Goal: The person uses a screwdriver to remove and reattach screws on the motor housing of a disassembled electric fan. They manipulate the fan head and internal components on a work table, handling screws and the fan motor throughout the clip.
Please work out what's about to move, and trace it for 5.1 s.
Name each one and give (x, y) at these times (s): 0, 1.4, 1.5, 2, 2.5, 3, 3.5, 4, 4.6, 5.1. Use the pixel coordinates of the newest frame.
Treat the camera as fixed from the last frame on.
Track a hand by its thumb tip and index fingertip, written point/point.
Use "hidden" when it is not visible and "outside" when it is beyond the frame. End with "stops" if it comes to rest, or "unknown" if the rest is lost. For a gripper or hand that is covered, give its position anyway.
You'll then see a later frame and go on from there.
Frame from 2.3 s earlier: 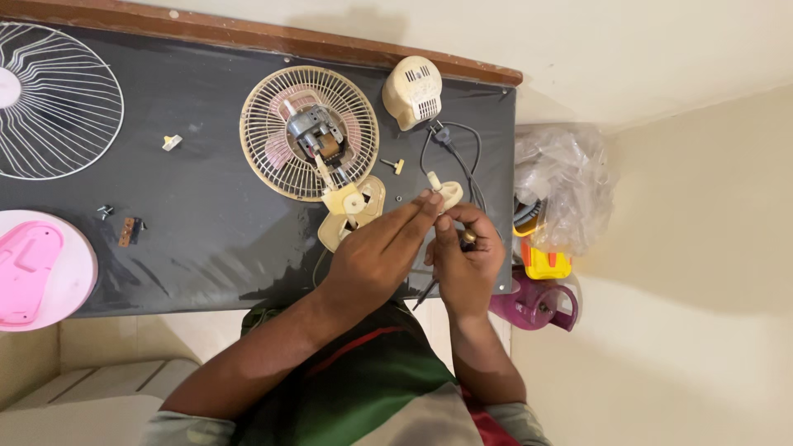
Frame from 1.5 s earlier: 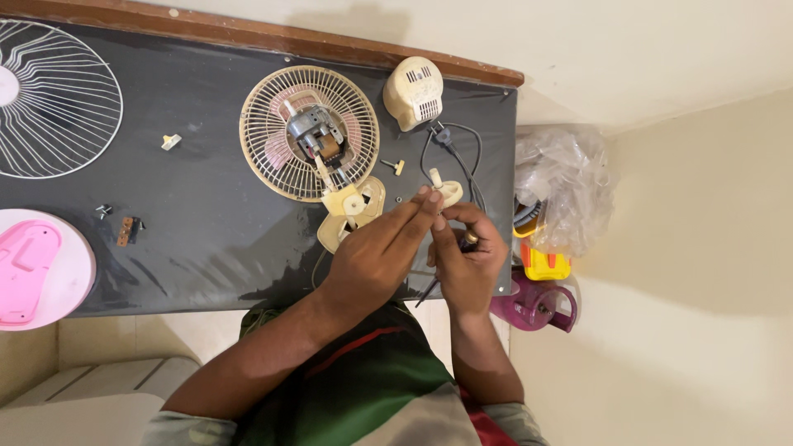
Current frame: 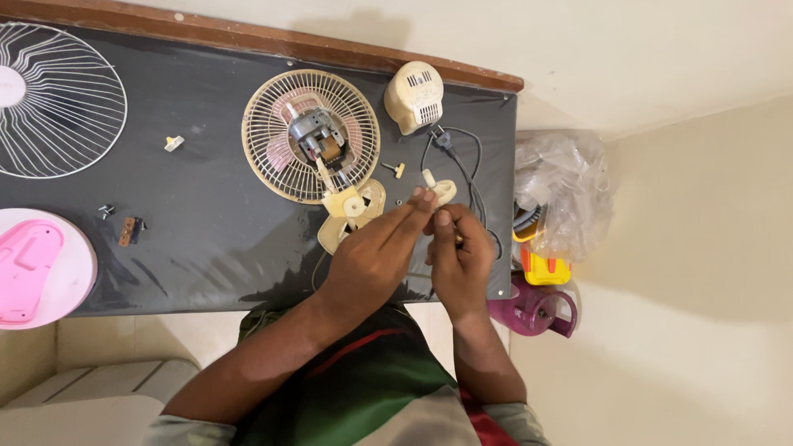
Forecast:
blue-handled screwdriver: (460, 239) (462, 237) (462, 237) (461, 240) (460, 242) (470, 246) (469, 249) (477, 247) (479, 233) (464, 253)
cream plastic oscillation gear with link: (441, 191) (438, 194) (437, 195) (441, 195) (441, 198) (439, 197) (440, 199) (433, 199) (417, 184) (398, 166)
left hand: (413, 223)/(427, 196) (416, 223)/(431, 203) (420, 224)/(430, 207) (422, 227)/(429, 209) (420, 226)/(422, 215) (431, 231)/(421, 204) (428, 230)/(431, 206) (424, 225)/(421, 207) (406, 211)/(399, 187) (388, 193)/(378, 162)
right hand: (439, 215)/(430, 224) (441, 219)/(439, 217) (440, 219)/(438, 217) (443, 218)/(431, 215) (438, 221)/(441, 215) (445, 225)/(449, 219) (441, 228)/(445, 219) (459, 225)/(455, 213) (535, 246)/(516, 224) (469, 265)/(489, 255)

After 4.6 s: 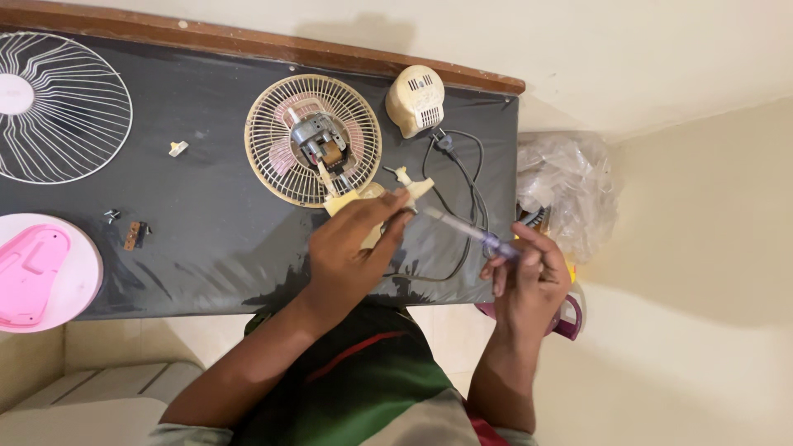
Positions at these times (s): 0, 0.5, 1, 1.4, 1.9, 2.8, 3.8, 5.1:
blue-handled screwdriver: (481, 237) (465, 258) (454, 263) (454, 262) (457, 256) (460, 254) (453, 254) (447, 253)
cream plastic oscillation gear with link: (416, 188) (397, 170) (395, 171) (396, 171) (395, 169) (397, 170) (395, 173) (396, 178)
left hand: (406, 215)/(399, 192) (388, 198)/(378, 167) (386, 200)/(377, 167) (386, 199)/(379, 168) (392, 201)/(385, 171) (392, 200)/(388, 174) (393, 199)/(389, 182) (394, 200)/(397, 182)
right hand: (537, 251)/(518, 227) (469, 270)/(489, 260) (461, 275)/(479, 262) (458, 272)/(478, 259) (482, 268)/(484, 259) (465, 266)/(482, 262) (452, 272)/(470, 260) (453, 266)/(466, 262)

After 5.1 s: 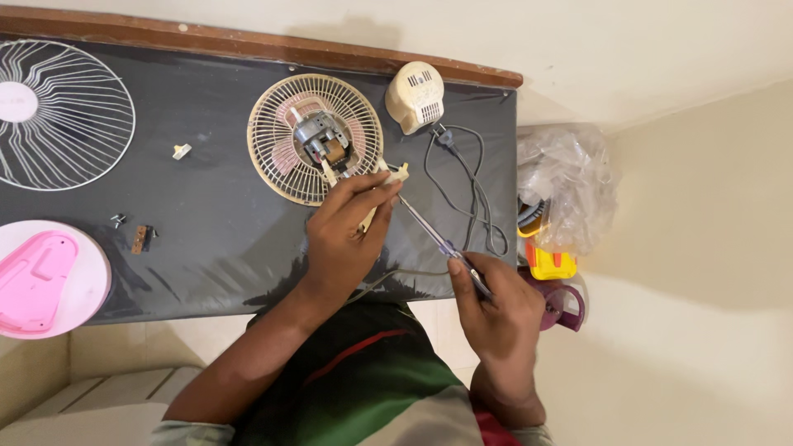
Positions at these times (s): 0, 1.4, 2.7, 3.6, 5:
blue-handled screwdriver: (447, 249) (471, 203) (462, 206) (467, 244) (448, 261)
cream plastic oscillation gear with link: (395, 176) (444, 219) (446, 232) (413, 192) (406, 197)
left hand: (394, 198)/(397, 179) (429, 236)/(431, 211) (435, 242)/(448, 222) (401, 211)/(409, 188) (398, 217)/(407, 194)
right hand: (454, 262)/(467, 257) (455, 218)/(461, 222) (457, 223)/(455, 220) (470, 256)/(480, 246) (453, 270)/(462, 258)

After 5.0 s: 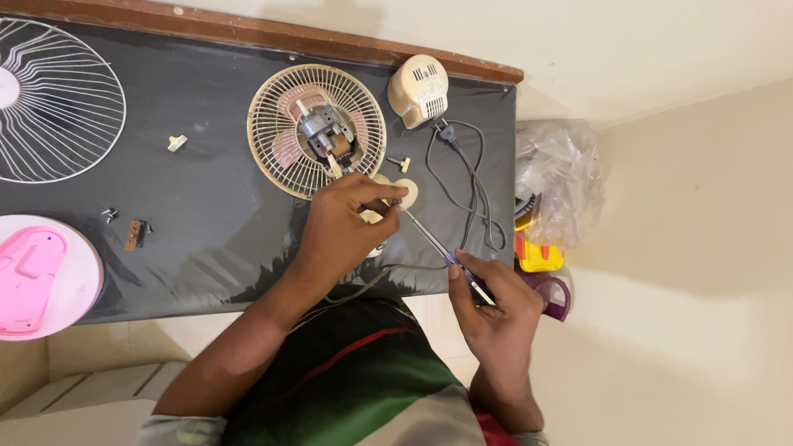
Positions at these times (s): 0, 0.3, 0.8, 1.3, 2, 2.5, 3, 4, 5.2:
right hand: (453, 266)/(462, 254) (452, 264)/(460, 251) (451, 264)/(460, 250) (454, 254)/(469, 279) (446, 267)/(462, 270) (436, 273)/(466, 254) (451, 255)/(463, 258) (432, 267)/(463, 256) (450, 255)/(463, 251)

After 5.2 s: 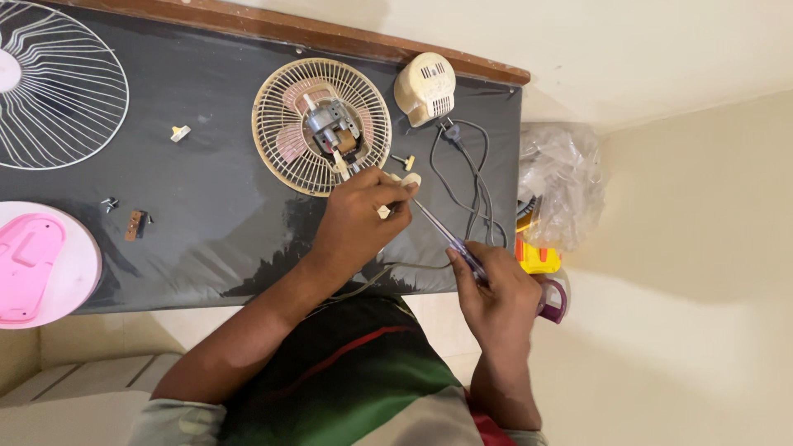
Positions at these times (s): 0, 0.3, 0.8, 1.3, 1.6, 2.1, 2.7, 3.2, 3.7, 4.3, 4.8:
blue-handled screwdriver: (451, 240) (446, 243) (448, 244) (447, 240) (444, 239) (445, 239) (448, 241) (450, 239) (484, 201) (485, 206) (456, 183)
cream plastic oscillation gear with link: (410, 182) (407, 184) (406, 186) (403, 187) (404, 189) (404, 188) (403, 188) (411, 183) (440, 206) (445, 206) (428, 198)
left hand: (407, 204)/(414, 185) (406, 204)/(411, 187) (408, 206)/(409, 196) (403, 207)/(408, 191) (405, 211)/(411, 193) (411, 202)/(409, 199) (409, 207)/(413, 198) (408, 204)/(415, 189) (420, 231)/(430, 218) (409, 227)/(414, 200) (397, 237)/(401, 213)
right hand: (453, 252)/(467, 248) (449, 250)/(460, 251) (447, 254)/(466, 252) (446, 248)/(459, 245) (448, 245)/(459, 248) (447, 244)/(452, 238) (457, 240)/(451, 253) (461, 240)/(450, 247) (476, 219)/(460, 201) (448, 219)/(455, 197) (424, 217)/(430, 169)

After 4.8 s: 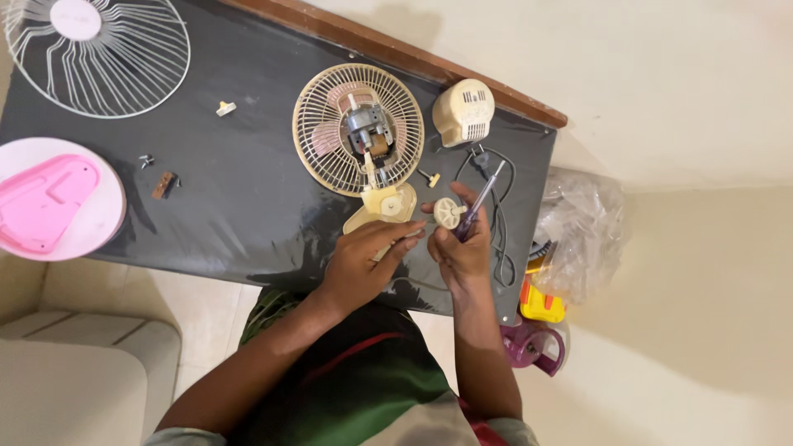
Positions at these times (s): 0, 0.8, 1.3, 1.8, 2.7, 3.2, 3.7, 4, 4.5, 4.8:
blue-handled screwdriver: (477, 204) (453, 189) (444, 164) (421, 157) (419, 156) (416, 158) (415, 158) (416, 155) (421, 150) (420, 150)
cream plastic oscillation gear with link: (447, 213) (426, 200) (420, 173) (403, 167) (399, 163) (399, 164) (397, 161) (393, 154) stops
cream fan body with exposed motor: (365, 142) (356, 146) (353, 131) (352, 133) (353, 130) (354, 130) (353, 130) (354, 132) (355, 134) (360, 139)
left hand: (412, 243)/(421, 221) (382, 232)/(380, 209) (369, 211)/(370, 177) (364, 194)/(368, 180) (358, 186)/(359, 173) (360, 191)/(363, 179) (366, 190)/(366, 178) (354, 179)/(355, 166) (356, 174)/(355, 164) (362, 180)/(359, 171)
right hand: (441, 230)/(454, 187) (413, 209)/(422, 184) (410, 179)/(412, 161) (394, 170)/(400, 158) (397, 163)/(396, 153) (397, 166)/(395, 149) (400, 163)/(397, 147) (397, 158)/(396, 143) (399, 151)/(402, 137) (399, 154)/(407, 137)

